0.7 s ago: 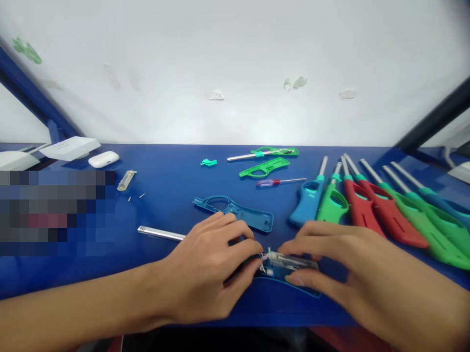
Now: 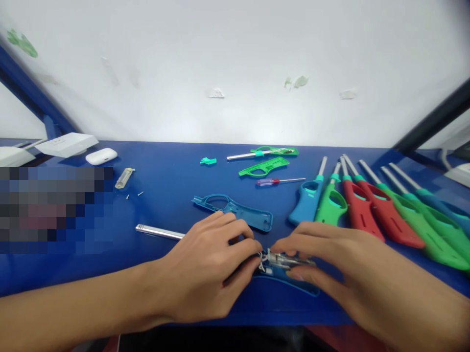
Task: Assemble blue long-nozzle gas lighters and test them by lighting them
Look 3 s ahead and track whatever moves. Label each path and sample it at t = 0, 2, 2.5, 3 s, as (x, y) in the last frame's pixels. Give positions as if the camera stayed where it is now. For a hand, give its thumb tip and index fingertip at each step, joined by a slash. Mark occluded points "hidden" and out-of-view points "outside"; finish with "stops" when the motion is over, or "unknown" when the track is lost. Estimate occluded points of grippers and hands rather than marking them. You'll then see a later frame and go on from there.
blue long-nozzle lighter body: (258, 267) (261, 267) (247, 263) (250, 260)
clear fuel tank: (289, 261) hidden (279, 258) (277, 258)
left hand: (257, 256)/(264, 256) (259, 263)/(264, 255) (254, 269)/(265, 249) (253, 273)/(263, 267)

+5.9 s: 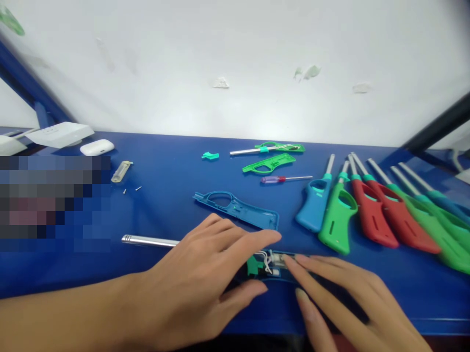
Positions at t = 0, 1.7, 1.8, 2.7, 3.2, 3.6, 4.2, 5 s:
blue long-nozzle lighter body: (253, 265) (237, 267) stops
blue lighter casing half: (239, 209) (235, 211) (235, 209) (257, 203) (274, 249) (275, 264) (272, 264) (270, 265)
left hand: (261, 277)/(278, 242) (206, 202)/(212, 195) (207, 207)/(212, 197) (208, 202)/(207, 219) (213, 239)/(229, 224) (216, 261)/(230, 249) (210, 259)/(230, 250) (210, 256)/(230, 249)

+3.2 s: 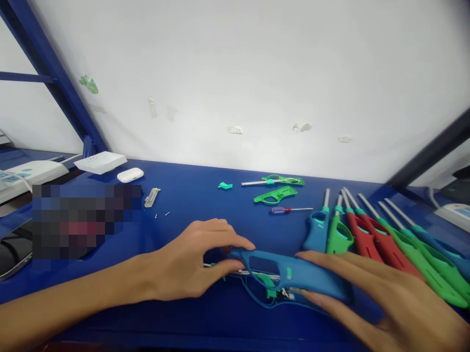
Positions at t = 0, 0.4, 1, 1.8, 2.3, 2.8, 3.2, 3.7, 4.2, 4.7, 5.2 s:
blue long-nozzle lighter body: (262, 287) (267, 288) (263, 290) (263, 289) (264, 288) (265, 288) (263, 286) (263, 276) (260, 275) (257, 263) (257, 265)
blue lighter casing half: (290, 273) (291, 287) (287, 288) (286, 289) (286, 288) (286, 289) (285, 286) (278, 272) (276, 274) (272, 260) (271, 262)
left hand: (245, 260)/(256, 248) (246, 280)/(256, 270) (239, 278)/(254, 271) (239, 275)/(254, 271) (238, 275)/(256, 271) (240, 279)/(255, 270) (244, 277)/(252, 265) (242, 273)/(249, 258) (240, 267)/(246, 266) (236, 255)/(241, 260) (236, 258)/(243, 259)
right hand: (312, 294)/(300, 251) (313, 299)/(295, 268) (306, 300)/(292, 268) (315, 302)/(294, 271) (317, 303)/(294, 275) (311, 301)/(295, 274) (312, 298)/(297, 270) (302, 279)/(286, 269) (294, 292)/(289, 258) (288, 272)/(283, 254) (286, 270)/(286, 263)

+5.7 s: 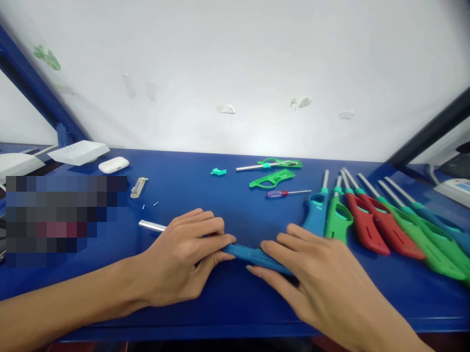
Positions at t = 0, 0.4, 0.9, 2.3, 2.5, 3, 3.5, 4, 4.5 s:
blue long-nozzle lighter body: (246, 255) (248, 252) (251, 241) (246, 253) (246, 248) (254, 244) (247, 248) (242, 250) (252, 249)
blue lighter casing half: (258, 254) (260, 252) (268, 241) (256, 251) (258, 247) (268, 244) (259, 248) (250, 250) (274, 261)
left hand: (227, 245)/(239, 245) (233, 246)/(243, 239) (230, 238)/(239, 228) (229, 250)/(245, 243) (231, 248)/(245, 225) (231, 241)/(238, 235) (232, 244)/(235, 243) (222, 243)/(228, 247) (223, 231)/(232, 231)
right hand: (257, 267)/(262, 263) (265, 261)/(259, 251) (280, 252)/(272, 235) (253, 259)/(258, 261) (260, 255)/(262, 249) (275, 254)/(270, 243) (259, 261)/(267, 258) (250, 261)/(259, 261) (275, 277)/(260, 243)

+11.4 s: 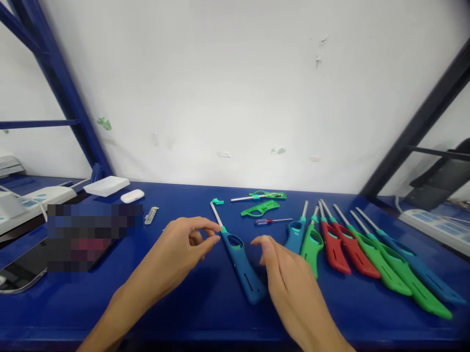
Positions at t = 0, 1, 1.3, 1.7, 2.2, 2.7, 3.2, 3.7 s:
blue long-nozzle lighter body: (236, 252) (233, 240) (232, 246) (235, 245) (241, 255) stops
small purple-handled screwdriver: (269, 221) (266, 222) (267, 220) (274, 206) (292, 237) (282, 238) (283, 237) (280, 241)
left hand: (220, 235)/(220, 234) (244, 268)/(250, 280) (244, 257)/(250, 267) (247, 265)/(262, 253) (247, 273)/(265, 227) (250, 277)/(269, 232) (251, 277)/(271, 234) (254, 283)/(273, 235)
right hand: (262, 248)/(253, 260) (262, 229)/(263, 220) (261, 226)/(263, 217) (269, 208)/(270, 204) (312, 218)/(292, 221) (299, 219)/(282, 222) (299, 219)/(283, 222) (294, 228)/(278, 230)

